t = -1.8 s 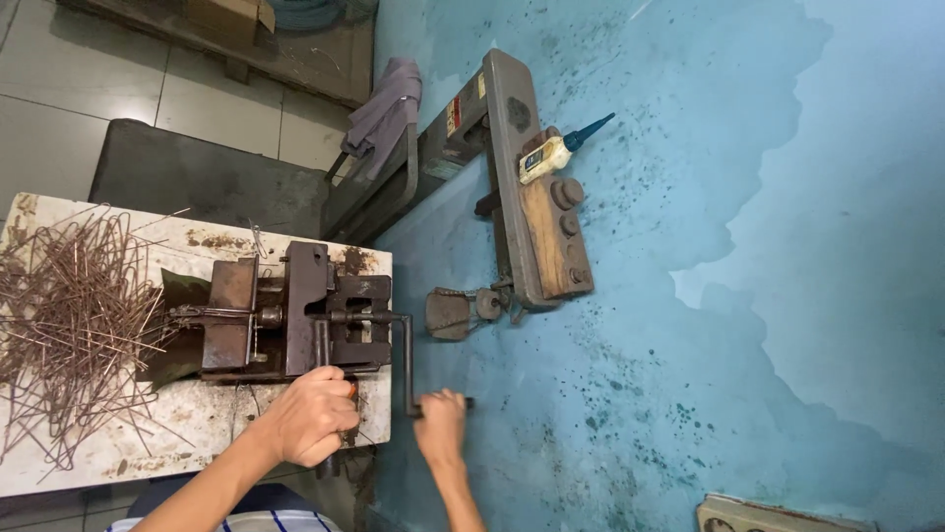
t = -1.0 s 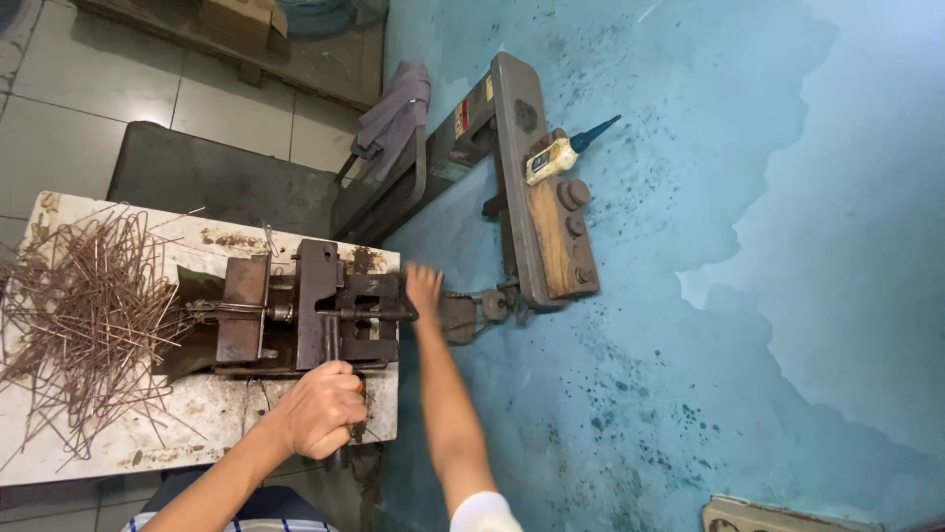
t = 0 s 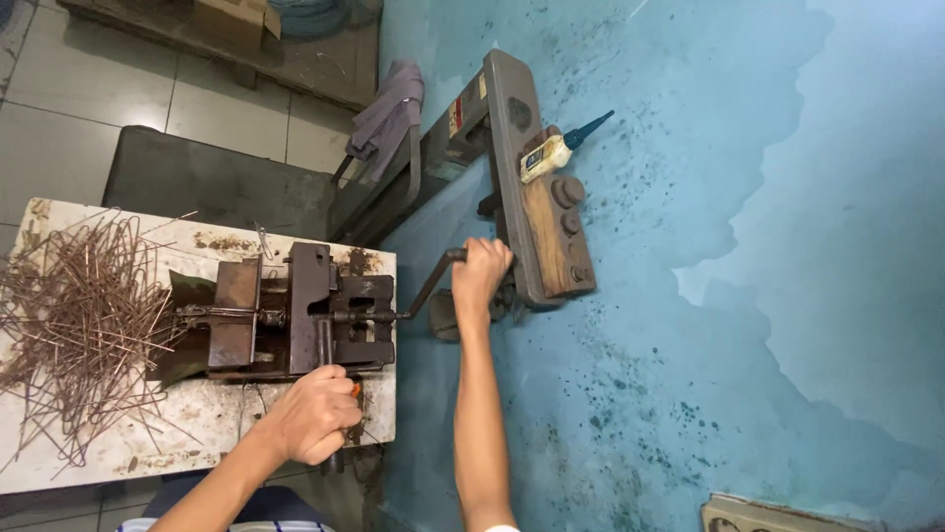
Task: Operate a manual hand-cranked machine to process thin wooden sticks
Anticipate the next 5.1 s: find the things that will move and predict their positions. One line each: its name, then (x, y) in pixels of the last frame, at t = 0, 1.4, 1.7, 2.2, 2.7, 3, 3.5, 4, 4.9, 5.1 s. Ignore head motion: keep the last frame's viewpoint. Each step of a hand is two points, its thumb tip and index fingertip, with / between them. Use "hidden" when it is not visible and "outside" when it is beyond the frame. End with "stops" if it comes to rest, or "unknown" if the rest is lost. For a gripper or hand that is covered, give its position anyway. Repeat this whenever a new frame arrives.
hinged metal clamp lever: (322, 337) (321, 347) (330, 323) (320, 180) (316, 169) stops
left hand: (337, 431)/(324, 435) (284, 386)/(308, 315) (300, 373)/(313, 309) (292, 186)/(294, 206) (286, 205)/(285, 204) (272, 326)/(256, 269) (264, 355)/(205, 268) (264, 346)/(182, 271) (260, 346)/(191, 279) (258, 345)/(193, 285)
right hand: (468, 265)/(466, 257) (381, 382)/(396, 363) (381, 382)/(396, 364) (374, 375)/(388, 357) (395, 380)/(406, 348) (416, 324)/(407, 316) (411, 312)/(402, 334) (415, 309)/(407, 332) (437, 310)/(434, 307) (430, 309)/(423, 312)

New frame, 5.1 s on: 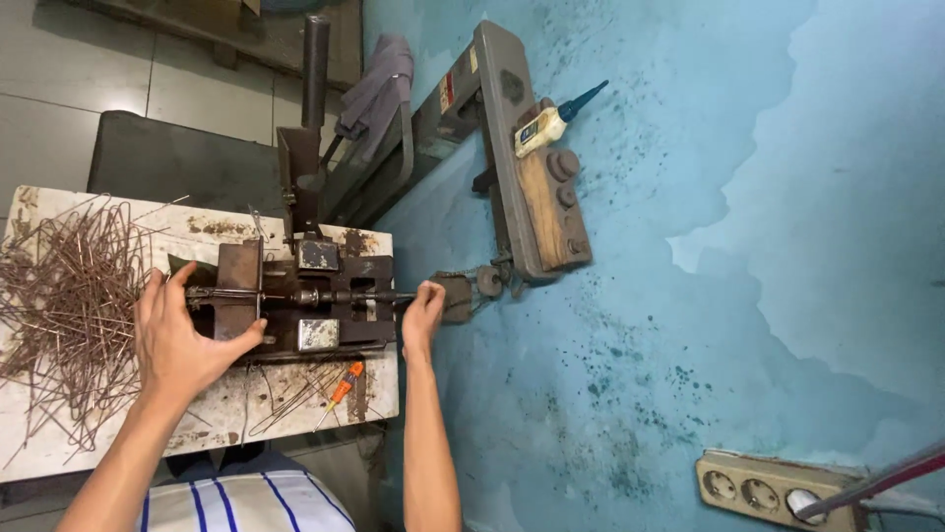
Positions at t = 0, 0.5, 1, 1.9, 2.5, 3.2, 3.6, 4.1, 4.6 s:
left hand: (260, 325)/(190, 267) (258, 328)/(203, 287) (259, 327)/(202, 290) (259, 328)/(202, 288) (264, 326)/(177, 283) (261, 329)/(201, 292) (142, 300)/(130, 282) (102, 302)/(93, 285) (96, 265)/(76, 259)
right hand: (429, 286)/(421, 290) (280, 304)/(272, 295) (286, 300)/(274, 295) (288, 303)/(274, 294) (292, 314)/(282, 304) (302, 308)/(296, 288) (306, 303)/(306, 282) stops

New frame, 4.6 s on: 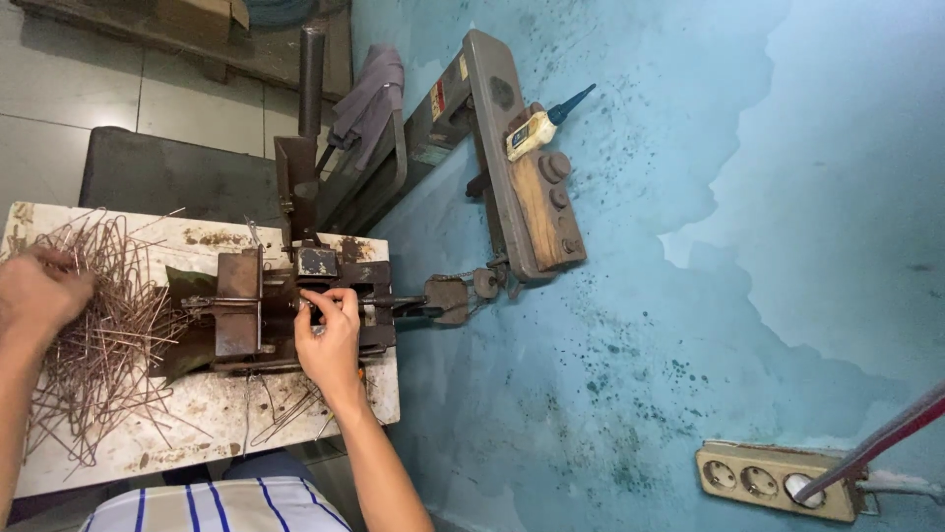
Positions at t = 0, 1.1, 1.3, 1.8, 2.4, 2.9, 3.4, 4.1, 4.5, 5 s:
thin U-shaped brown stick: hidden (102, 240) (229, 291) (257, 303) (258, 299) (259, 302) (266, 298) (271, 297) (269, 299) hidden
thin straight brown stick: hidden hidden hidden hidden hidden hidden hidden (271, 331) (268, 371) hidden
left hand: (90, 275)/(70, 270) (86, 232)/(61, 214) (189, 281)/(182, 260) (213, 322)/(216, 290) (246, 353)/(251, 293) (245, 357)/(254, 297) (256, 348)/(259, 293) (296, 338)/(261, 288) (284, 350)/(263, 283) (284, 357)/(278, 291)
right hand: (304, 305)/(301, 290) (263, 319)/(271, 290) (260, 318)/(256, 300) (315, 302)/(307, 293) (309, 306)/(276, 297) (302, 314)/(276, 295) (302, 333)/(285, 306) (289, 367)/(291, 338) (292, 390)/(289, 369) (415, 290)/(417, 288)

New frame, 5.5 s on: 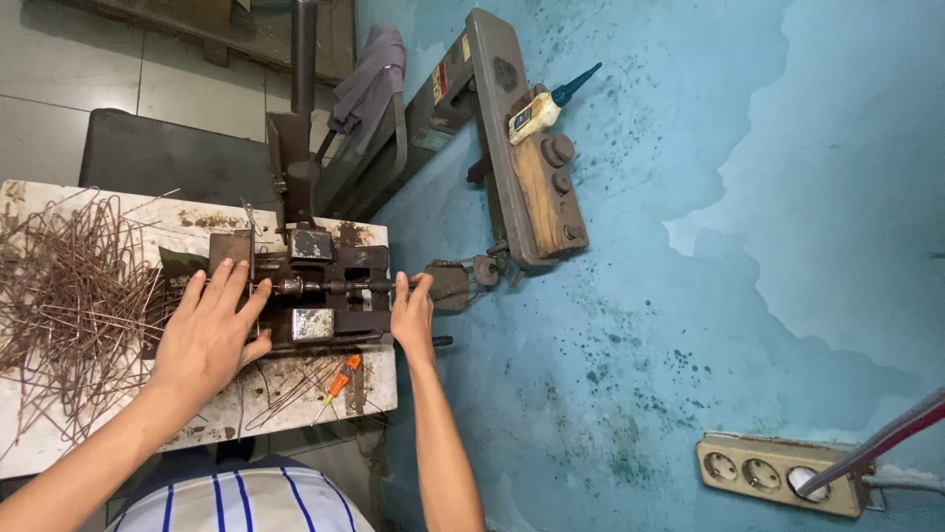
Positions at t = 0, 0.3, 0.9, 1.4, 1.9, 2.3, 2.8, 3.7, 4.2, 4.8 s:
hinged metal clamp lever: (298, 120) (298, 120) (298, 120) (298, 120) (298, 120) (298, 120) (298, 120) (306, 135) (318, 316) (318, 316)
left hand: (274, 340)/(266, 279) (278, 339)/(270, 278) (277, 340)/(264, 280) (279, 343)/(267, 282) (290, 331)/(253, 246) (289, 332)/(249, 245) (289, 324)/(248, 243) (312, 145)/(300, 158) (285, 350)/(308, 279) (368, 416)/(339, 405)
right hand: (401, 279)/(407, 287) (405, 278)/(411, 278) (403, 269)/(412, 277) (403, 269)/(407, 284) (403, 279)/(397, 278) (385, 280)/(389, 279) (372, 279)/(391, 273) (377, 274)/(394, 287) (375, 274)/(388, 289) (393, 349)/(390, 306)

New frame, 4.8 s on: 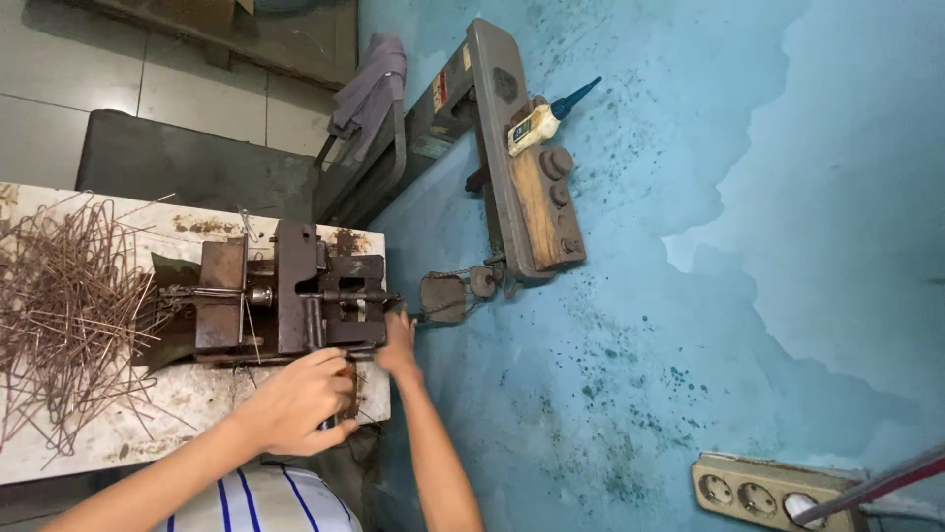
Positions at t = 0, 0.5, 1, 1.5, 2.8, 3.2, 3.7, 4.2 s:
left hand: (358, 429)/(330, 417) (336, 418)/(324, 417) stops
right hand: (388, 357)/(385, 313) (430, 386)/(415, 382) (447, 230)/(443, 209) (419, 392)/(408, 383) (453, 238)/(453, 219) (381, 352)/(386, 326) (467, 253)/(464, 234) (377, 352)/(391, 321)

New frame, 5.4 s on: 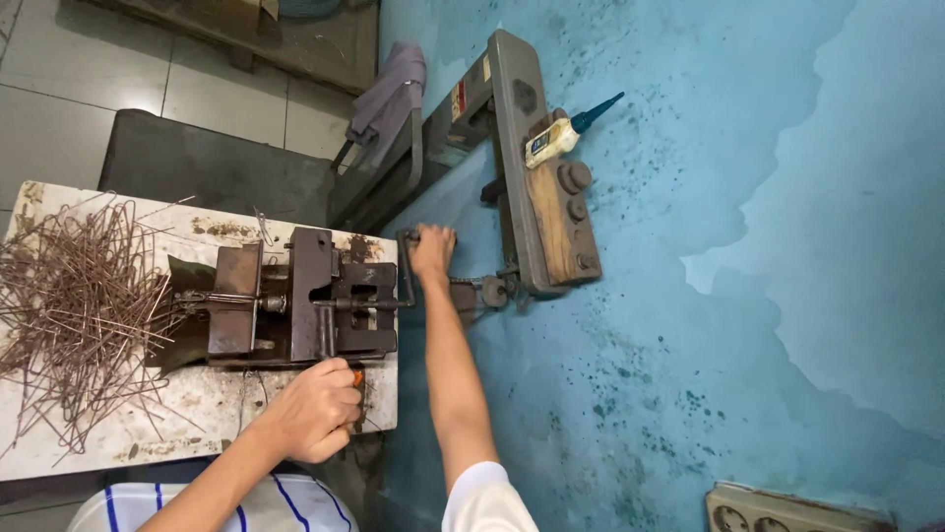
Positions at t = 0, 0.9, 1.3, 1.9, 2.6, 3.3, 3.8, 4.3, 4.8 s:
hinged metal clamp lever: (323, 328) (331, 319) (328, 184) (307, 144) (314, 140) stops
left hand: (344, 430)/(333, 427) (294, 358)/(311, 296) (303, 200)/(307, 199) (281, 161)/(285, 182) (266, 338)/(217, 258) (266, 331)/(209, 284) (241, 335)/(182, 271) (86, 272)/(80, 267) (99, 233)/(99, 232)
right hand: (413, 244)/(416, 235) (380, 356)/(400, 335) (379, 356)/(396, 327) (406, 302)/(402, 302) (406, 290)/(405, 295) (432, 289)/(419, 300) (433, 290)/(413, 302) (433, 293)/(424, 293) (434, 297)/(416, 302)

